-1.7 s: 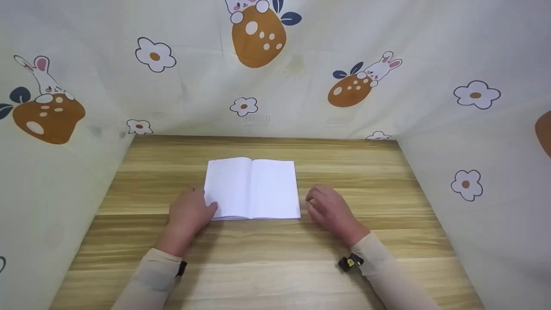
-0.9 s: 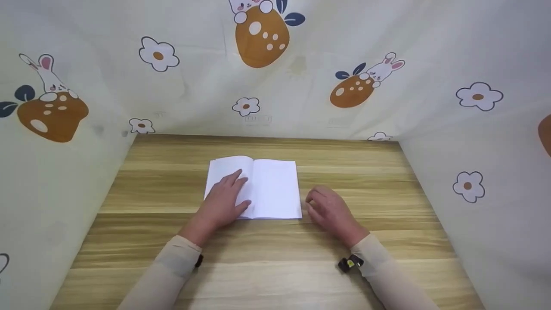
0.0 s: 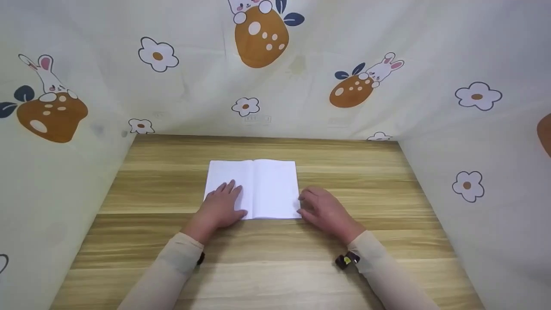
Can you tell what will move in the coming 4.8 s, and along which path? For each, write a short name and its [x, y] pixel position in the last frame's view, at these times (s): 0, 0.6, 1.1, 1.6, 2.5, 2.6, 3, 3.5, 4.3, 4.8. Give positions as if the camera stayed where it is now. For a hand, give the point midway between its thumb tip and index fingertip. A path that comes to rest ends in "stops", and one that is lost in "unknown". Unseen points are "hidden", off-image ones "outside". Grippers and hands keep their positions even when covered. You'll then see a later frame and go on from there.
right hand: [295, 208] [285, 209] [285, 210] [286, 210] [288, 211] [289, 211] [290, 211] [289, 205] [285, 199] [285, 199]

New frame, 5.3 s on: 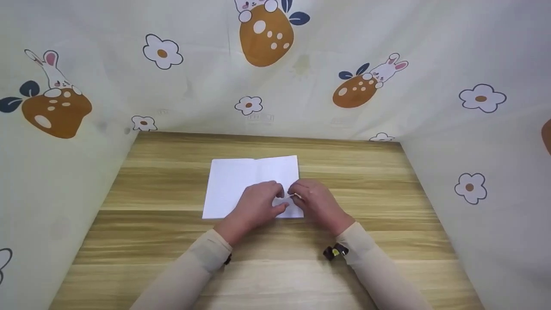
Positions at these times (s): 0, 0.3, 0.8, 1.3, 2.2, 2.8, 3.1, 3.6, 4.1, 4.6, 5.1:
left hand: [281, 203] [280, 202] [274, 200] [254, 199] [216, 206] [209, 207] [232, 190] [250, 190] [246, 196] stops
right hand: [287, 197] [286, 197] [288, 191] [295, 192] [298, 194] [300, 196] [301, 196] [300, 198] [297, 197] [282, 191] [261, 180]

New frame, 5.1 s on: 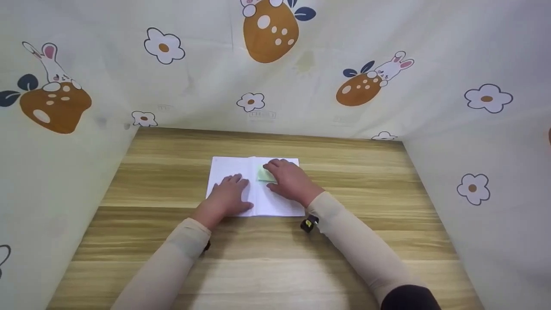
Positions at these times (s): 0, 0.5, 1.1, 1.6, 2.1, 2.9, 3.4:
light green sticky note: [266, 174] [262, 174] [261, 173] [261, 169] [265, 163] [280, 157] hidden
right hand: [262, 178] [257, 176] [256, 172] [258, 171] [263, 165] [281, 155] unknown

